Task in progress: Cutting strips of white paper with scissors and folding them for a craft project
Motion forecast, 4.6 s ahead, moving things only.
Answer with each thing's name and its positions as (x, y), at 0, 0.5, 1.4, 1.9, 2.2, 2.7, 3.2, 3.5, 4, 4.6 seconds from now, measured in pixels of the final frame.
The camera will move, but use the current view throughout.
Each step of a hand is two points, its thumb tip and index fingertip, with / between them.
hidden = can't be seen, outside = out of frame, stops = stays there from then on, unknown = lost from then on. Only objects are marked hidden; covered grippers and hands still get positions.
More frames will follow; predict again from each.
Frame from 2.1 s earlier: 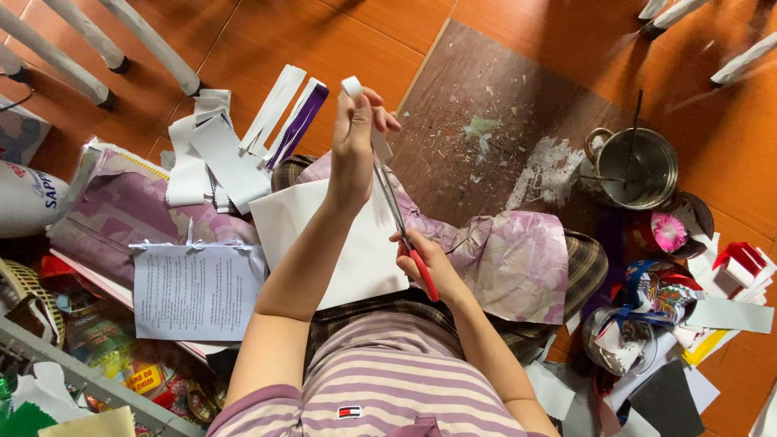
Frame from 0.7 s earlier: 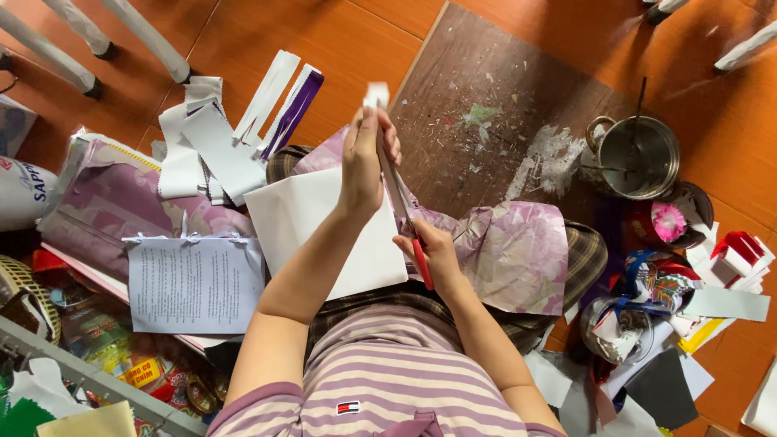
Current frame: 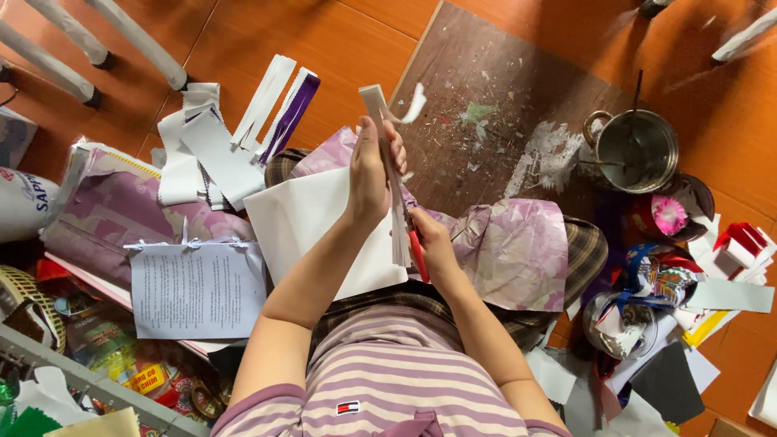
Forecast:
red-handled scissors: (412, 231) (419, 238) (429, 238) (534, 196) (514, 145) (508, 131) (481, 152) (478, 157) (466, 157) (448, 170)
bunch of narrow white paper strips: (390, 170) (398, 183) (413, 204) (412, 164) (435, 154) (299, 65) (280, 69) (273, 64) (281, 53) (251, 82)
large folded white sheet: (318, 233) (318, 233) (318, 233) (318, 233) (318, 233) (318, 233) (318, 233) (318, 233) (318, 233) (342, 227)
thin white paper offcut: hidden hidden hidden hidden hidden (347, 97) (300, 92) (310, 98) hidden hidden
left hand: (361, 119)/(391, 137) (386, 131)/(382, 133) (408, 163)/(406, 156) (407, 179)/(408, 171) (416, 171)/(424, 165) (288, 82)/(293, 71) (266, 81)/(261, 73) (290, 68)/(295, 79) (274, 70)/(279, 73) (247, 193)/(237, 186)
right hand: (397, 235)/(401, 223) (398, 247)/(405, 236) (406, 234)/(412, 228) (488, 197)/(494, 190) (465, 156)/(473, 139) (467, 130)/(475, 120) (453, 152)/(459, 137) (449, 152)/(457, 136) (447, 158)/(460, 144) (425, 193)/(423, 186)

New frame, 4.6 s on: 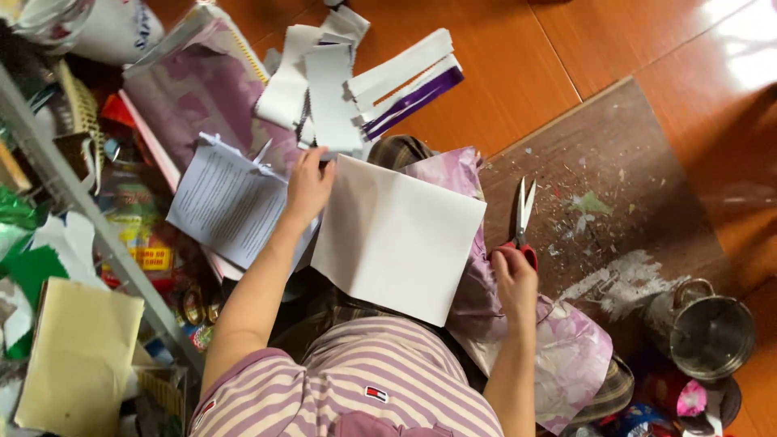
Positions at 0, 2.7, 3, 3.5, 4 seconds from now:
red-handled scissors: (520, 239) hidden hidden (584, 248) (584, 248)
large folded white sheet: (398, 238) (701, 367) (712, 377) outside outside
right hand: (493, 257)/(493, 248) (620, 386)/(613, 374) (646, 427)/(641, 409) outside outside

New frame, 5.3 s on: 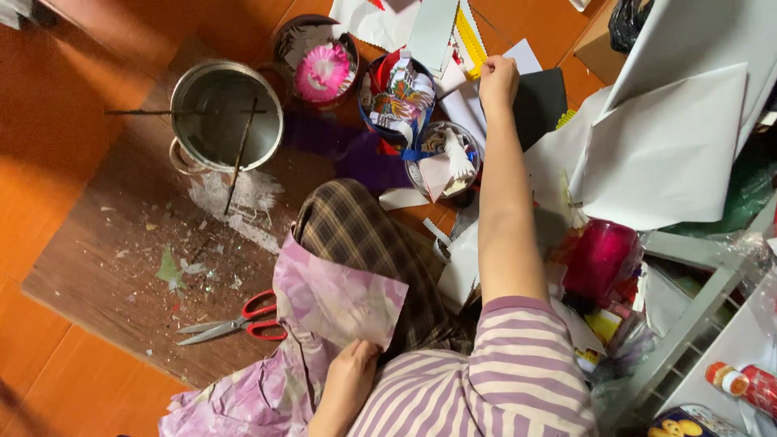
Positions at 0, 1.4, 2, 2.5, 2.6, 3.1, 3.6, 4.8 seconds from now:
pale blue-grey paper strip: (433, 30) (433, 30) (433, 30) (473, 36) (474, 36) (449, 56) (435, 42) (435, 42)
yellow paper piece: (471, 42) (521, 53) (536, 55) (537, 69) (537, 69) (537, 69) (524, 60) (515, 66)
left hand: (375, 359)/(376, 352) (378, 360)/(378, 354) (374, 366)/(375, 363) (375, 369)/(375, 365) (375, 369)/(374, 365) (374, 368)/(375, 364) (373, 370)/(374, 367) (377, 373)/(377, 372)
right hand: (485, 65)/(486, 66) (546, 66)/(560, 52) (504, 43)/(510, 38) (485, 37)/(497, 21) (491, 35)/(505, 22) (469, 42)/(468, 23) (520, 79)/(546, 65) (529, 56)/(527, 42)

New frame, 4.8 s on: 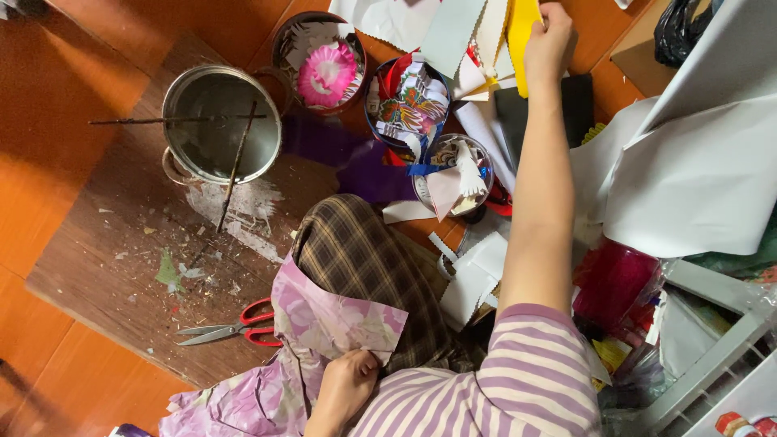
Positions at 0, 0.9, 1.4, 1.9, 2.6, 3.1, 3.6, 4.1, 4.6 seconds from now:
yellow paper piece: (522, 39) (511, 23) (500, 29) (471, 22) stops
cream and yellow zigzag-edged paper stack: (492, 30) (492, 30) (492, 30) (515, 23) (213, 404) outside outside outside outside
left hand: (372, 373)/(372, 373) (373, 371)/(372, 369) (376, 369)/(374, 369) (384, 364)/(382, 364) (195, 429)/(192, 377) (209, 433)/(188, 404) outside (224, 416)/(189, 415) (204, 430)/outside
right hand: (540, 24)/(538, 7) (529, 6)/(530, 18) (520, 27)/outside outside (273, 379)/(258, 387) outside/(200, 435) outside/(188, 425) (203, 411)/(198, 397) (208, 423)/(213, 408)

